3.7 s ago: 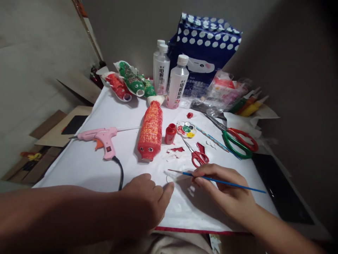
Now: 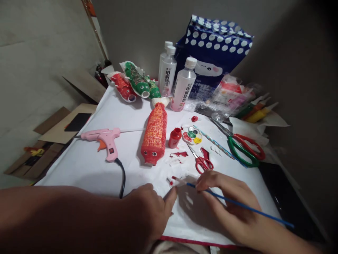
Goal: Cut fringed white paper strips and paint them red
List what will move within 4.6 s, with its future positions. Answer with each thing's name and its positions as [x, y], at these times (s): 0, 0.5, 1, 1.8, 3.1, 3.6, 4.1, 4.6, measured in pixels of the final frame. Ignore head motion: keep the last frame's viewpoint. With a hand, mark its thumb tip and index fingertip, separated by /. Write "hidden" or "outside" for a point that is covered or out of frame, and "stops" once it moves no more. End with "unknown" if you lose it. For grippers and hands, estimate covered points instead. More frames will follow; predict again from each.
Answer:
blue-handled paintbrush: [231, 201] [222, 203] [225, 203] [245, 193] [236, 129] [270, 151] [258, 197] [254, 211]
left hand: [166, 209]/[175, 189] [163, 212]/[176, 191] [162, 210]/[175, 190] [163, 213]/[175, 191] [159, 212]/[170, 193] [160, 214]/[173, 192] [167, 204]/[176, 190] [163, 185]/[166, 190]
right hand: [208, 192]/[204, 195] [201, 197]/[196, 201] [202, 197]/[198, 200] [215, 185]/[210, 185] [199, 133]/[196, 133] [220, 145]/[215, 148] [228, 187]/[224, 189] [224, 197]/[214, 197]

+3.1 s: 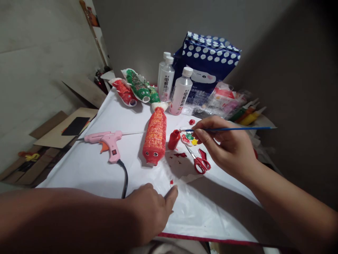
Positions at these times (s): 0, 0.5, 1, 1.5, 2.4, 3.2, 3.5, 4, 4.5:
blue-handled paintbrush: [226, 129] [251, 145] [246, 186] [244, 198] [207, 201] [203, 192] [205, 194] [236, 222] [231, 216]
fringed white paper strip with red paint: [183, 180] [183, 180] [182, 183] [179, 183] [179, 192] [179, 190] stops
left hand: [160, 210]/[170, 191] [161, 212]/[173, 190] [168, 200]/[176, 187] [165, 182]/[167, 187] [170, 196]/[179, 188] [161, 192]/[180, 182] stops
right hand: [196, 133]/[194, 133] [213, 142]/[209, 144] [222, 180]/[218, 181] [220, 189]/[210, 189] [200, 200]/[194, 201] [197, 192]/[194, 194] [202, 199]/[192, 192] [217, 216]/[206, 218] [209, 212]/[201, 213]

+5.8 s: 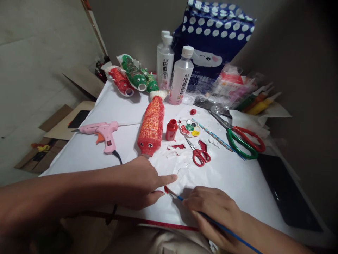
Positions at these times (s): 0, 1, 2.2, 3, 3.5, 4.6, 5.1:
blue-handled paintbrush: [213, 222] [225, 220] [227, 114] [225, 213] [231, 216] [225, 218] [226, 217]
right hand: [196, 213]/[184, 215] [202, 211]/[192, 215] [191, 117]/[187, 119] [203, 205]/[191, 210] [204, 207]/[191, 212] [205, 210]/[191, 216] [205, 207]/[190, 210]

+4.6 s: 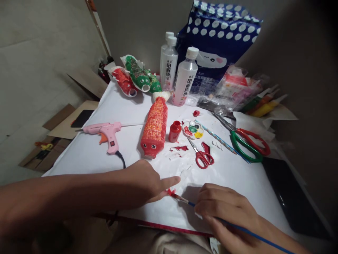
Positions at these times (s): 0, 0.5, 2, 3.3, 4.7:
blue-handled paintbrush: [231, 224] [232, 223] [228, 124] [245, 223] [224, 226]
right hand: [210, 215]/[196, 221] [210, 212]/[195, 215] [193, 126]/[189, 127] [212, 209]/[202, 214] [210, 218]/[196, 220]

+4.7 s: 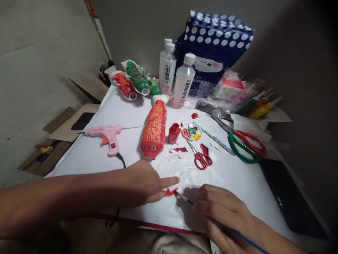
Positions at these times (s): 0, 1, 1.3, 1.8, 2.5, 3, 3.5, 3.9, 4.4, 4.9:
blue-handled paintbrush: [221, 222] [225, 222] [224, 216] [228, 223] [217, 225] [223, 226] [234, 224] [234, 222] [262, 171] [221, 132]
right hand: [208, 215]/[194, 217] [203, 214]/[193, 220] [201, 209]/[192, 212] [200, 212]/[189, 216] [199, 218]/[185, 222] [201, 217]/[189, 222] [207, 212]/[195, 215] [206, 207]/[196, 207] [220, 161]/[215, 163] [205, 132]/[202, 135]

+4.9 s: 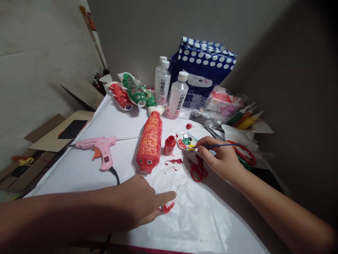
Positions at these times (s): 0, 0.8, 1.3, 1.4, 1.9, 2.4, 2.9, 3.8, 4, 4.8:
blue-handled paintbrush: [215, 146] [214, 147] [210, 143] [208, 141] [205, 137] [226, 146] [236, 220] [211, 240] [215, 238] [211, 241]
right hand: [200, 146]/[197, 149] [199, 146]/[195, 147] [194, 142]/[191, 144] [193, 140]/[191, 143] [191, 136]/[189, 138] [204, 144]/[201, 145] [214, 213]/[203, 213] [211, 241]/[193, 230] [211, 240]/[194, 227] [210, 243]/[193, 237]

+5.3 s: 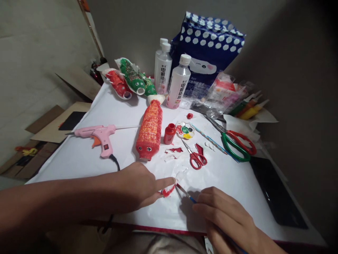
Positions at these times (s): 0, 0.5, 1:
blue-handled paintbrush: [210, 219] [213, 216] [201, 220]
right hand: [209, 220]/[193, 212] [209, 220]/[194, 206] [198, 224]/[189, 214]

